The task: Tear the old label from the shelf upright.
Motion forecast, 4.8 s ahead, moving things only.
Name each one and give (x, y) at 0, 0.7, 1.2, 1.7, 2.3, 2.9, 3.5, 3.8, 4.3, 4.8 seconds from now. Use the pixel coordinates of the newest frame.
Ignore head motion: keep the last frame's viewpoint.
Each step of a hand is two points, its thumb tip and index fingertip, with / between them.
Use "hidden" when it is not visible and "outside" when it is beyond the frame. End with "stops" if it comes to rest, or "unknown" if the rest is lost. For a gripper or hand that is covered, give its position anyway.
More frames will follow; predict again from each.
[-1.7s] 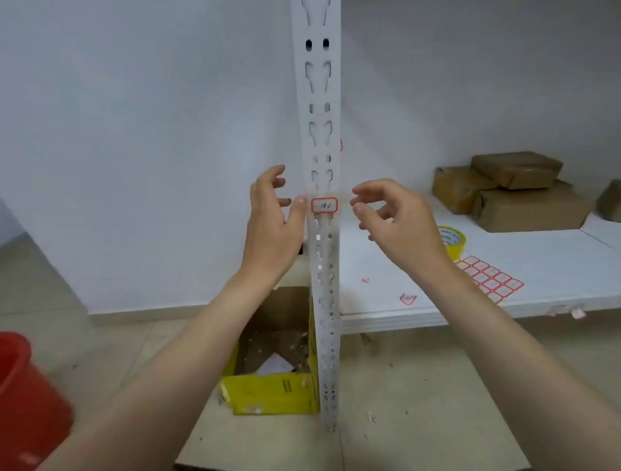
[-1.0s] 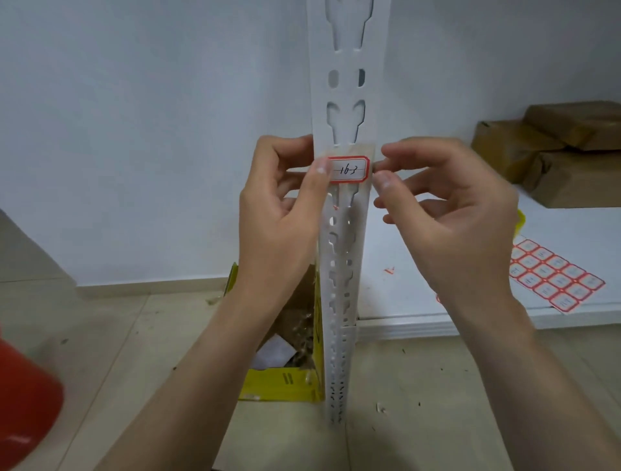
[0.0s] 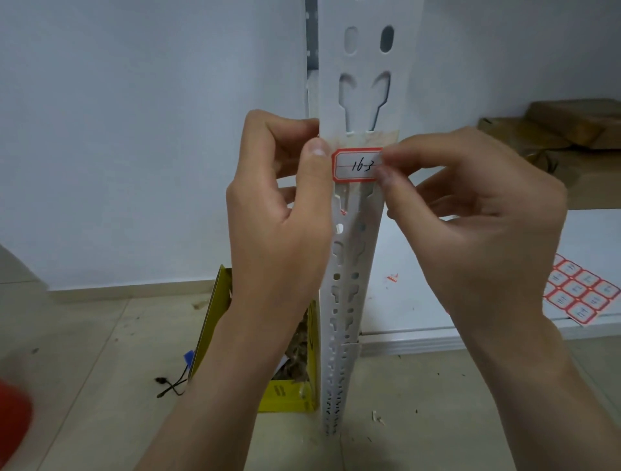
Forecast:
left hand: (310, 138)/(320, 140) (325, 150)/(325, 138) (323, 149)/(323, 140) (337, 153)/(331, 139) (338, 153)/(329, 139) (331, 147)/(327, 142) stops
right hand: (392, 158)/(389, 153) (394, 162)/(397, 148) (394, 160)/(394, 144) (396, 159)/(400, 141) (399, 159)/(397, 139) (401, 162)/(396, 141) stops

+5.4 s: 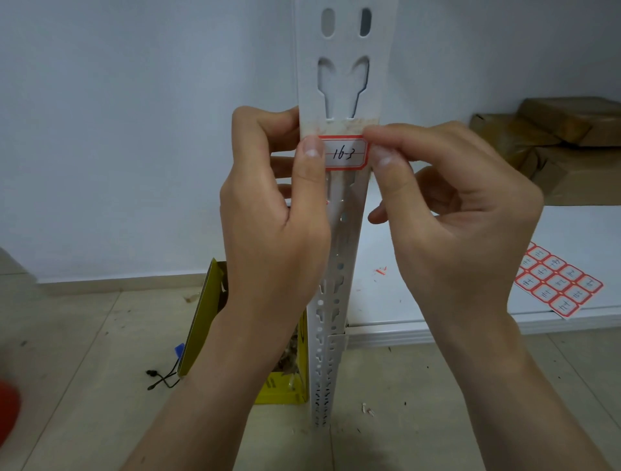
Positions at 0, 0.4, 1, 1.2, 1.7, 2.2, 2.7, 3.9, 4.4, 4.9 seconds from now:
right hand: (390, 149)/(379, 129) (384, 149)/(372, 131) (384, 151)/(371, 134) (386, 152)/(371, 136) (389, 152)/(371, 134) (388, 151)/(370, 130) (389, 155)/(367, 139) (384, 152)/(366, 129) (381, 153)/(363, 127) (403, 153)/(376, 141)

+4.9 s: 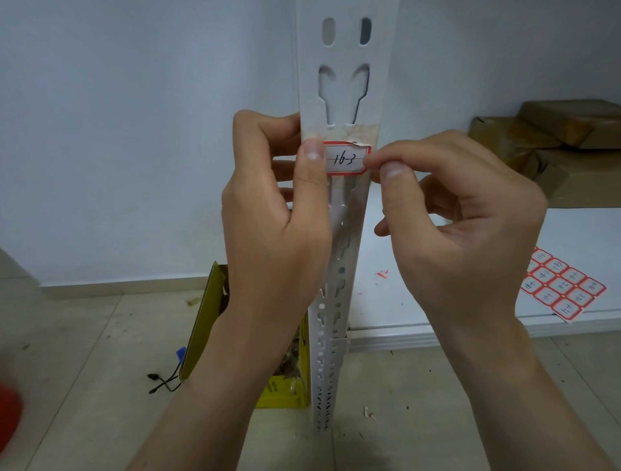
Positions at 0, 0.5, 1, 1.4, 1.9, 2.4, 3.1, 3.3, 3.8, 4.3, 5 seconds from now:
right hand: (403, 158)/(376, 146) (403, 158)/(376, 147) (401, 157)/(374, 149) (406, 154)/(380, 140) (403, 156)/(380, 146) (400, 161)/(374, 152) (404, 159)/(381, 149) (400, 160)/(375, 147) (396, 161)/(375, 150) (399, 162)/(378, 151) (393, 167)/(371, 159)

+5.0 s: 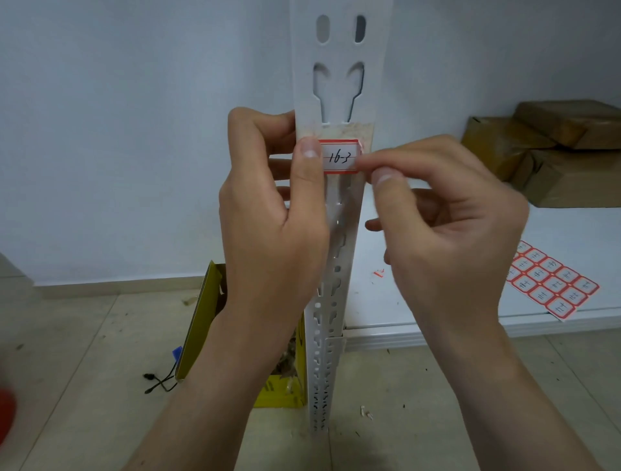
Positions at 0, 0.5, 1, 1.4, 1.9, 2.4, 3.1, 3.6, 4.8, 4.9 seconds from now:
right hand: (389, 165)/(367, 157) (391, 164)/(369, 150) (402, 162)/(381, 151) (389, 166)/(367, 155) (392, 159)/(371, 143) (369, 156)/(376, 151) (373, 147)/(375, 146) (371, 145)/(368, 146) (357, 160)/(357, 166) (357, 160)/(356, 167)

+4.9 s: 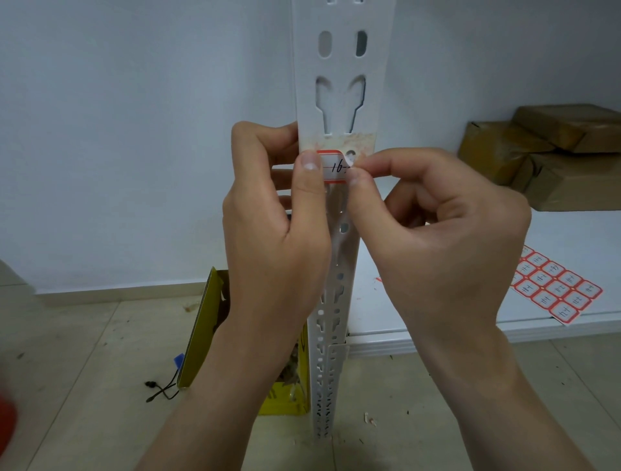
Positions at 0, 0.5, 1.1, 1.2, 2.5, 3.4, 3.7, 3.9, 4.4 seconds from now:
red-bordered label marked 16-3: (336, 166) (335, 167) (334, 167) (333, 167) (328, 171) (324, 174) stops
left hand: (310, 151)/(308, 145) (308, 151)/(306, 143) (307, 153)/(307, 142) (308, 153)/(307, 144) (310, 153)/(306, 147) (304, 160)/(303, 143) (299, 162)/(302, 146) (290, 159)/(299, 142) (296, 159)/(301, 144)
right hand: (359, 170)/(359, 176) (357, 173)/(357, 180) (355, 177)/(355, 184) (354, 177)/(353, 185) (340, 187)/(342, 195) (341, 193)/(343, 199) (341, 196)/(343, 202) stops

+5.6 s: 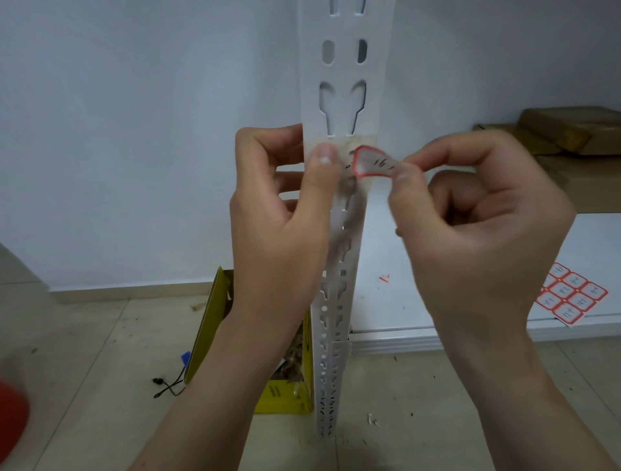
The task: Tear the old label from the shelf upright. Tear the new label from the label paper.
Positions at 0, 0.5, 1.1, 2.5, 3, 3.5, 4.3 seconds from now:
red-bordered label marked 16-3: (376, 162) (420, 150) (421, 154) (444, 197) (488, 271) (437, 294) (412, 309)
left hand: (323, 142)/(310, 136) (355, 149)/(315, 141) (356, 139)/(310, 141) (364, 162)/(295, 146) (456, 237)/(453, 174) (380, 291)/(410, 266) (382, 292)/(410, 273)
right hand: (404, 164)/(415, 175) (450, 152)/(465, 158) (454, 156)/(463, 163) (472, 197)/(469, 206) (499, 265)/(508, 271) (434, 288)/(454, 289) (409, 312)/(414, 302)

